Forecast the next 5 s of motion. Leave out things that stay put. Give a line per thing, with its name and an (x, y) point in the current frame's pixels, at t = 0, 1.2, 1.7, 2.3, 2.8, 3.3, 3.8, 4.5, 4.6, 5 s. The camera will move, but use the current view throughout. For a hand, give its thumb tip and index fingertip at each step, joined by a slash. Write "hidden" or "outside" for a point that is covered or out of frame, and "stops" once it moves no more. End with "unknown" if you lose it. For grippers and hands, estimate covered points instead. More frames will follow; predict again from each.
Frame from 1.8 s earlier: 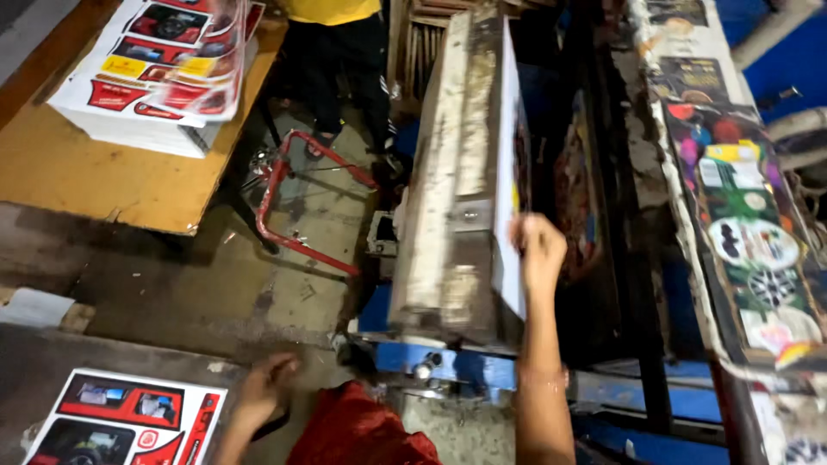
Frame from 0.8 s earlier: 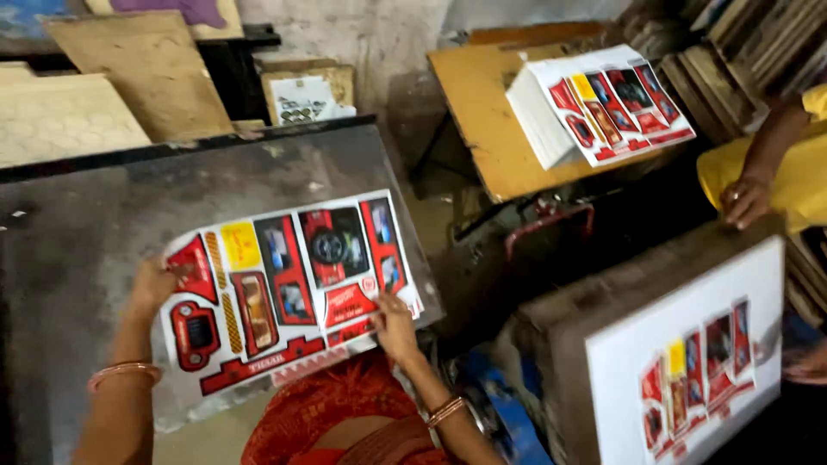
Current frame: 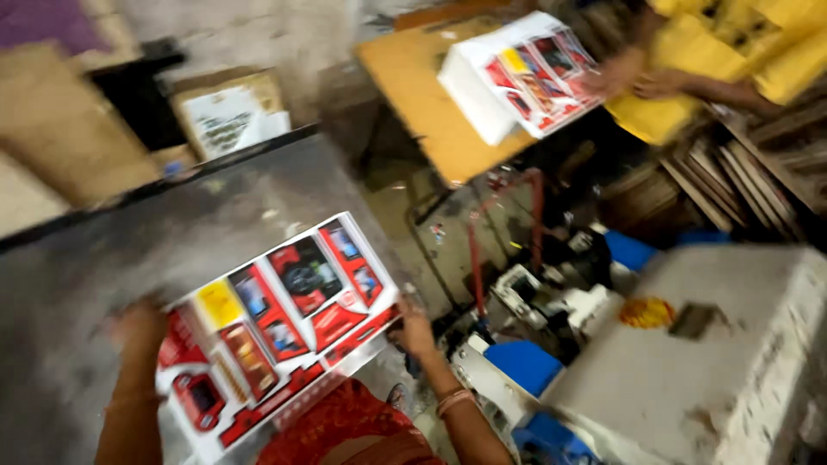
red toy car sticker sheet: hidden (465, 262) (250, 317) (284, 319) (229, 303) (204, 300) (204, 300) hidden hidden hidden
red toy car sticker sheet: (543, 75) (543, 75) (543, 75) hidden hidden (685, 323) (407, 249) (189, 303) (192, 305) (245, 303)
left hand: (165, 306)/(159, 293) (410, 295)/(403, 288) (130, 337)/(121, 338) (144, 314)/(146, 305) (363, 328)/(361, 315) (464, 344)/(462, 331) (275, 292)/(268, 294) (151, 306)/(145, 291) (151, 307)/(148, 295) (225, 282)/(206, 275)
right hand: (392, 332)/(400, 294) (430, 337)/(437, 308) (335, 333)/(332, 301) (368, 328)/(378, 288) (482, 376)/(480, 380) (640, 346)/(632, 340) (382, 320)/(382, 301) (369, 321)/(371, 272) (370, 321)/(375, 277) (388, 336)/(398, 315)

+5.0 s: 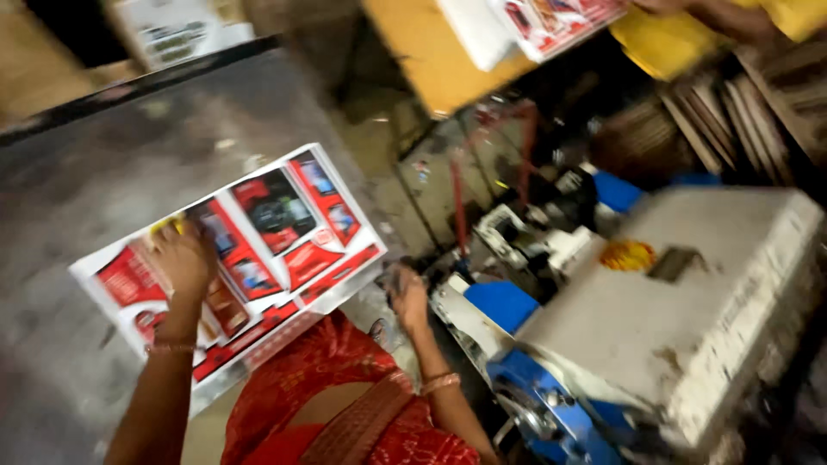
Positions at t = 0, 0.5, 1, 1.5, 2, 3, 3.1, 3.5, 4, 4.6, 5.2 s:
red toy car sticker sheet: (239, 265) (516, 274) (516, 274) hidden hidden hidden hidden hidden hidden hidden hidden
red toy car sticker sheet: hidden hidden (600, 228) (232, 252) (222, 258) (311, 239) (311, 239) (311, 239) hidden hidden hidden
red toy car sticker sheet: (562, 15) (562, 15) (562, 15) (562, 15) hidden hidden hidden (523, 213) (242, 245) (237, 253) (201, 252)
left hand: (212, 232)/(189, 224) (435, 274)/(439, 259) (466, 262)/(466, 254) (129, 275)/(126, 267) (116, 252)/(102, 245) (430, 261)/(431, 243) (447, 270)/(445, 255) (450, 251)/(449, 242) (140, 255)/(137, 260) (133, 225)/(130, 218) (344, 240)/(343, 224)
right hand: (388, 287)/(398, 266) (749, 423)/(727, 416) (495, 262)/(511, 246) (331, 269)/(329, 251) (359, 265)/(370, 224) (770, 417)/(736, 404) (735, 358)/(726, 349) (464, 260)/(483, 240) (335, 256)/(335, 235) (356, 260)/(362, 223) (469, 293)/(470, 297)

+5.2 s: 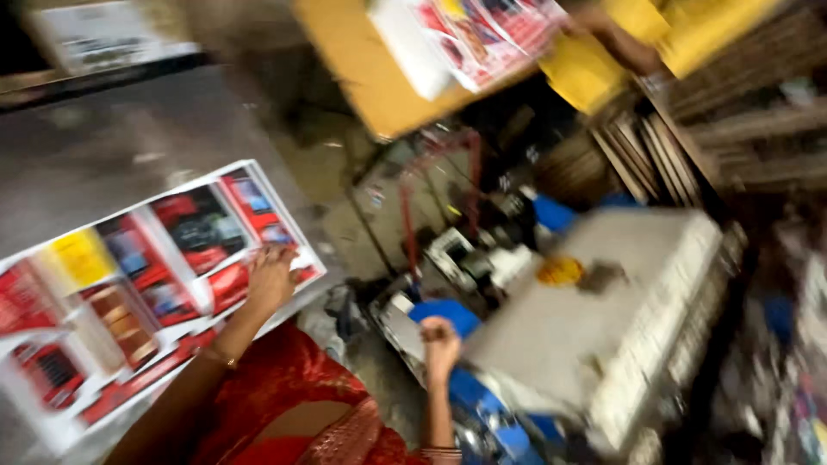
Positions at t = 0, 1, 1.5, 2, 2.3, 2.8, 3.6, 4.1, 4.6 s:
red toy car sticker sheet: hidden (354, 187) (217, 249) (231, 248) (189, 266) (137, 250) (137, 250) hidden hidden
red toy car sticker sheet: (485, 28) hidden hidden hidden hidden hidden (222, 229) (169, 263) (164, 244)
left hand: (297, 270)/(296, 253) (266, 233)/(259, 232) outside (37, 259)/(23, 238) (112, 236)/(83, 222) (340, 269)/(339, 254) (95, 224)/(100, 214) (3, 243)/outside (51, 221)/(31, 206)
right hand: (428, 322)/(428, 326) (325, 286)/(323, 268) (276, 289)/(276, 244) (301, 282)/(304, 240) (335, 301)/(344, 276) (692, 362)/(685, 354) (288, 246)/(288, 230) unknown

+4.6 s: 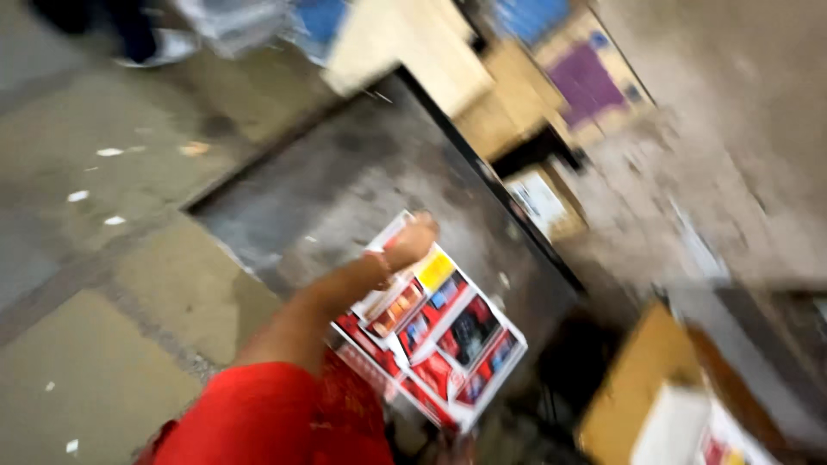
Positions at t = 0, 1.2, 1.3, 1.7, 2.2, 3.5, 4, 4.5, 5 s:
red toy car sticker sheet: (429, 320) (407, 278) (407, 278) hidden hidden hidden hidden hidden hidden
red toy car sticker sheet: hidden outside outside (424, 306) (418, 328) (441, 346) hidden hidden hidden
red toy car sticker sheet: hidden outside outside outside hidden outside (482, 346) (436, 309) (432, 325)
left hand: (425, 245)/(432, 231) (470, 437)/(468, 434) (452, 358)/(450, 357) (374, 213)/(373, 203) (387, 220)/(394, 216) outside (402, 237)/(401, 233) (391, 209)/(402, 197) (393, 208)/(398, 202)

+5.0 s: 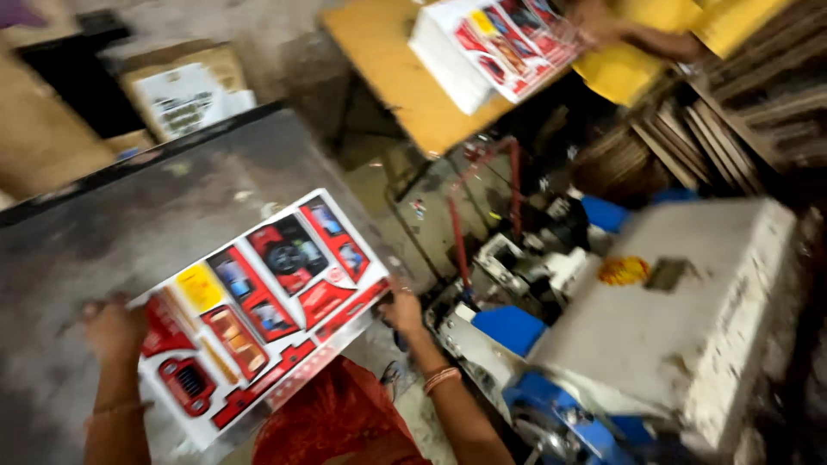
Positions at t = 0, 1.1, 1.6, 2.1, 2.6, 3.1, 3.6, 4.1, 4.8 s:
red toy car sticker sheet: (258, 316) (307, 284) hidden hidden hidden hidden hidden hidden hidden
red toy car sticker sheet: hidden (475, 242) (235, 306) (262, 302) (244, 297) (323, 258) (323, 258) hidden hidden
red toy car sticker sheet: (510, 39) (510, 39) (510, 39) hidden hidden hidden (452, 218) (232, 287) (259, 290)
left hand: (136, 307)/(130, 298) (415, 265)/(410, 270) (132, 328)/(124, 327) (140, 303)/(137, 292) (249, 278)/(236, 271) (445, 289)/(441, 275) (393, 255)/(388, 252) (126, 306)/(122, 305) (140, 279)/(132, 277)
right hand: (383, 310)/(389, 278) (446, 297)/(454, 276) (327, 314)/(323, 290) (368, 302)/(381, 259) (393, 324)/(395, 306) (748, 341)/(729, 334) (421, 287)/(429, 262) (326, 305)/(323, 275) (376, 291)/(385, 261)

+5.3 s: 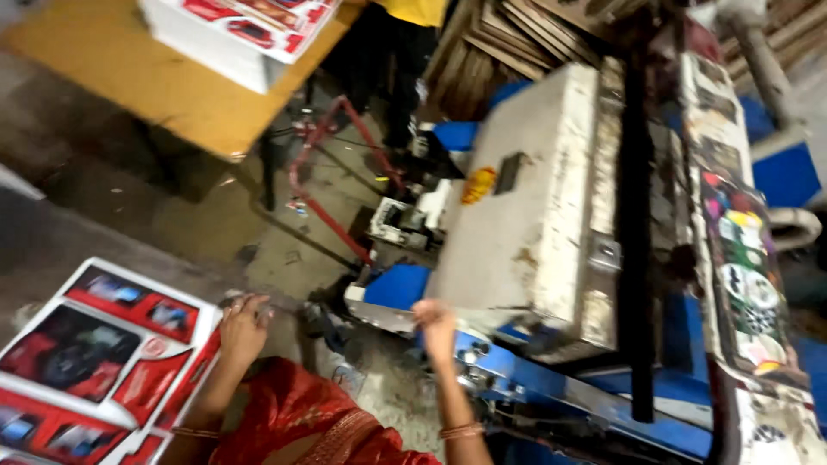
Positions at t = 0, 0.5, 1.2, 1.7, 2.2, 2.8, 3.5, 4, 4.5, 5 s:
red toy car sticker sheet: hidden (484, 184) (6, 448) (60, 428) outside stops
left hand: (266, 315)/(262, 297) (326, 295)/(326, 286) outside outside (86, 384)/(71, 388) (191, 354)/(209, 328) unknown
right hand: (426, 309)/(422, 313) (450, 227)/(464, 221) (159, 377)/(138, 358) (237, 341)/(225, 295) (153, 349)/(128, 327) (125, 359)/(113, 319) (254, 354)/(240, 345) (245, 372)/(230, 368) (342, 352)/(340, 349) (518, 311)/(515, 306)

